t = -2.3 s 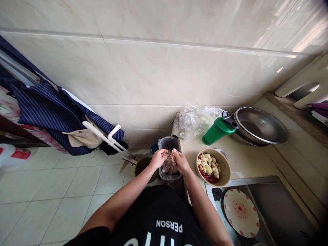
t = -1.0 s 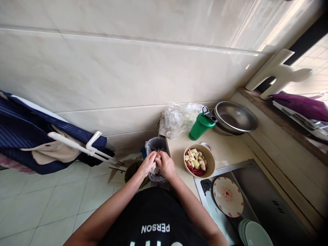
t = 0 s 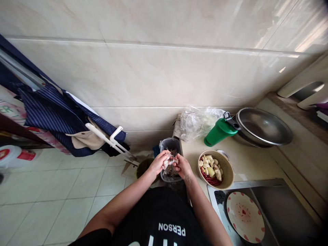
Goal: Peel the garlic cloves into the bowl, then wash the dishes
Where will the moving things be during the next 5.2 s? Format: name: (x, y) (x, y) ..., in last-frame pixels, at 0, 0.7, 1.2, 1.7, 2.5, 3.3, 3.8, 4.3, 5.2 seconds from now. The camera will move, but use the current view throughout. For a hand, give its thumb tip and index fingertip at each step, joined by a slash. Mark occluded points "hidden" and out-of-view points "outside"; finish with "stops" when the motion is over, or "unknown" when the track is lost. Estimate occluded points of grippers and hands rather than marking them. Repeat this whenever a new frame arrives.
garlic cloves: (170, 161) (168, 163) (171, 161) (171, 160) (168, 155) (170, 157) (166, 161) (168, 154) (174, 155)
right hand: (178, 154)/(176, 158) (167, 161)/(166, 159) (176, 154)/(172, 159) (173, 155)/(171, 157) (179, 153)/(176, 160) (174, 153)/(173, 160) (174, 156)/(173, 161) (169, 158)/(169, 161) (176, 153)/(175, 158)

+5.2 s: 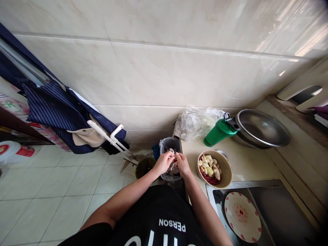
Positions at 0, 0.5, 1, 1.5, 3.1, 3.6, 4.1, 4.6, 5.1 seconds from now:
left hand: (175, 157)/(174, 160) (173, 153)/(171, 163) (172, 154)/(171, 161) (177, 158)/(176, 161) (172, 152)/(173, 162) (174, 153)/(174, 156) (172, 154)/(172, 154) (175, 156)/(174, 161) (168, 149)/(169, 156)
right hand: (176, 152)/(175, 157) (176, 152)/(174, 155) (175, 153)/(173, 157) (182, 151)/(179, 154) (180, 151)/(179, 157) (183, 151)/(182, 153) (183, 151)/(183, 153) (182, 151)/(183, 153) (181, 152)/(181, 155)

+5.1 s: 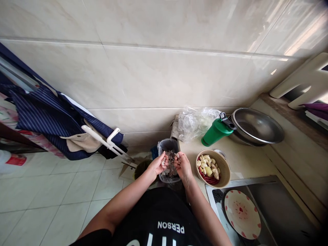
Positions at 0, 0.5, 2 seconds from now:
garlic cloves: (177, 158) (162, 160) (173, 159)
left hand: (166, 151)/(167, 158) (162, 150)/(168, 153) (175, 157)/(173, 167)
right hand: (179, 153)/(180, 156) (164, 155)/(164, 154) (175, 159)/(174, 157)

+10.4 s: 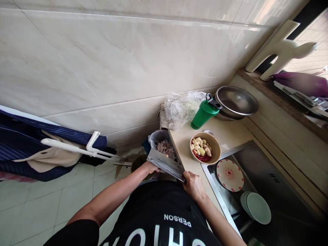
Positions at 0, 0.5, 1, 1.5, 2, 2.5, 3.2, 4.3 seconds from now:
garlic cloves: hidden (157, 169) (164, 159) (164, 153) (163, 152) (168, 150) (170, 151) (173, 151)
steel cleaver: (168, 165) (174, 166) (183, 157) (183, 151) (185, 146) (185, 141) stops
left hand: (167, 162)/(169, 160) (167, 168)/(163, 169) (170, 158)/(166, 163) (168, 154)/(165, 160) (169, 153)/(164, 158) (172, 153)/(169, 157) (170, 151)/(170, 154) (173, 151)/(172, 157)
right hand: (185, 181)/(184, 179) (189, 181)/(188, 179) (189, 173)/(193, 175) (185, 167)/(190, 169) (186, 160)/(193, 161) (176, 155)/(178, 149) (171, 154)/(170, 149) (175, 151)/(172, 150)

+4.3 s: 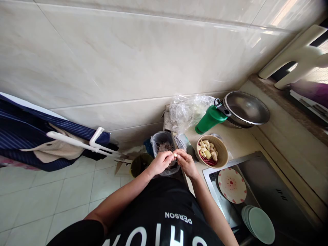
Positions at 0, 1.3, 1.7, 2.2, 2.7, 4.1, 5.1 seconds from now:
right hand: (177, 156)/(173, 155) (183, 151)/(181, 149) (177, 154)/(174, 154) (176, 154)/(173, 152) (182, 151)/(180, 152) (178, 155)/(176, 152) (176, 157)/(173, 154)

